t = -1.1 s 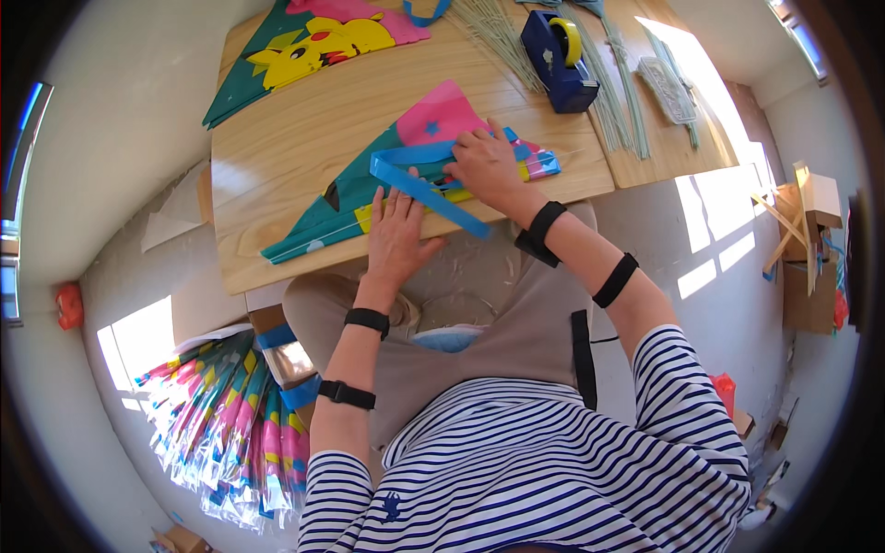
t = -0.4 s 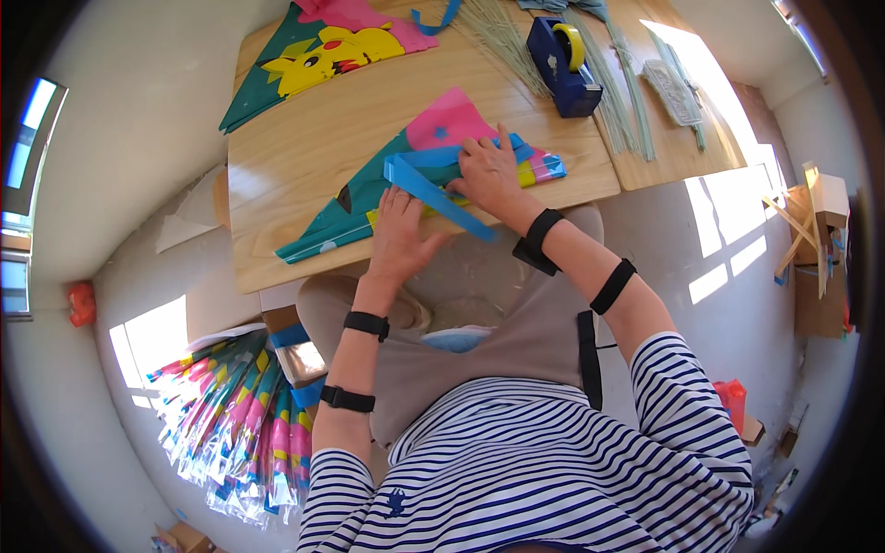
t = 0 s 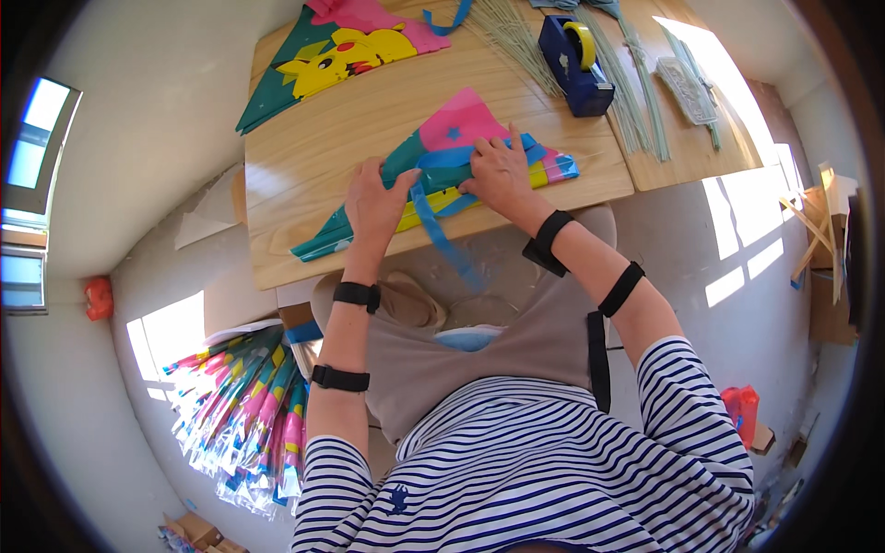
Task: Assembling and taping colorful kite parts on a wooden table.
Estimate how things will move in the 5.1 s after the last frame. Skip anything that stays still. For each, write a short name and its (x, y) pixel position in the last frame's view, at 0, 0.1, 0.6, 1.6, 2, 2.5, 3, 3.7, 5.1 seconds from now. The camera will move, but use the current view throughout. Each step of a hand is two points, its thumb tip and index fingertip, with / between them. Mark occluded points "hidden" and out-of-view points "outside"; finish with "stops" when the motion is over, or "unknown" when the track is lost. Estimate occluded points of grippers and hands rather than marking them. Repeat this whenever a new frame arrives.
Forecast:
blue ribbon kite tail: (436, 160) (441, 160) (433, 168) (434, 173) (434, 174) (438, 174) (418, 184) (396, 194) (403, 193)
left hand: (407, 174)/(385, 166) (424, 169)/(405, 154) (410, 176)/(410, 176) (401, 183)/(401, 181) (401, 183)/(400, 181) (405, 181)/(404, 180) (352, 218)/(355, 216) (289, 243)/(293, 251) (379, 222)/(367, 209)
right hand: (466, 190)/(478, 166) (465, 190)/(477, 166) (464, 191)/(467, 152) (463, 189)/(454, 143) (463, 189)/(458, 151) (462, 192)/(465, 158) stops

